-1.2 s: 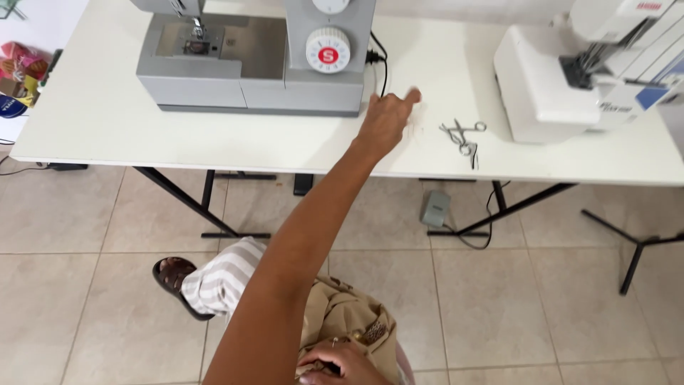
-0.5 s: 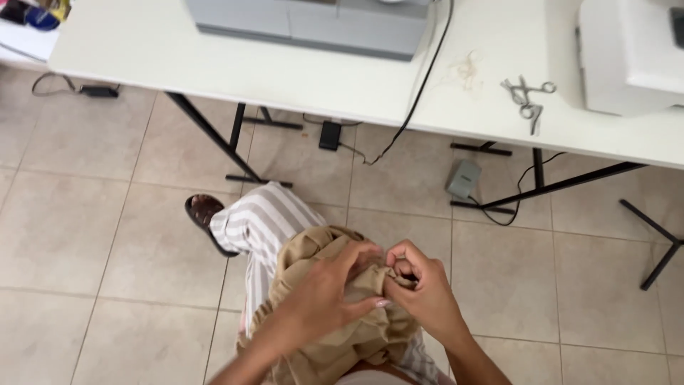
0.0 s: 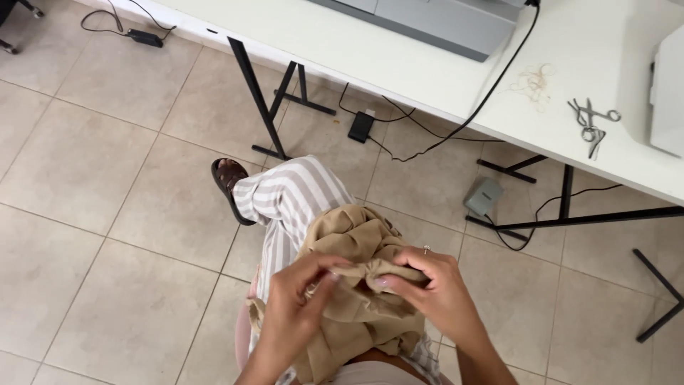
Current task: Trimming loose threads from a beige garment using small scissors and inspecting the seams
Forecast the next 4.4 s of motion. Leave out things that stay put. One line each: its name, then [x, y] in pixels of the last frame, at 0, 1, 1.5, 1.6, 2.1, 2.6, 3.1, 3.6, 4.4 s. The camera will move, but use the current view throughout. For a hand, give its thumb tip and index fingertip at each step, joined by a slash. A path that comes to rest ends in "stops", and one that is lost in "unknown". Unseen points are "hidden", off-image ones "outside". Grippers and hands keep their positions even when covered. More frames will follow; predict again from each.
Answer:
beige garment: [351, 291] [342, 294] [322, 296] [323, 294] [319, 297] [324, 293] [323, 301] [319, 296] [316, 293]
left hand: [339, 274]/[350, 268] [304, 313]/[299, 294] [344, 299]/[354, 292] [347, 298]/[353, 293] [361, 305]/[360, 287] [349, 304]/[348, 284] [316, 287]/[339, 271] [336, 301]/[338, 287] [335, 293]/[338, 290]
right hand: [378, 279]/[392, 280] [378, 248]/[382, 255] [388, 266]/[400, 283] [394, 265]/[404, 280] [343, 302]/[348, 292] [397, 276]/[397, 283] [355, 299]/[358, 294] [373, 307]/[369, 312] [363, 262]/[363, 271]

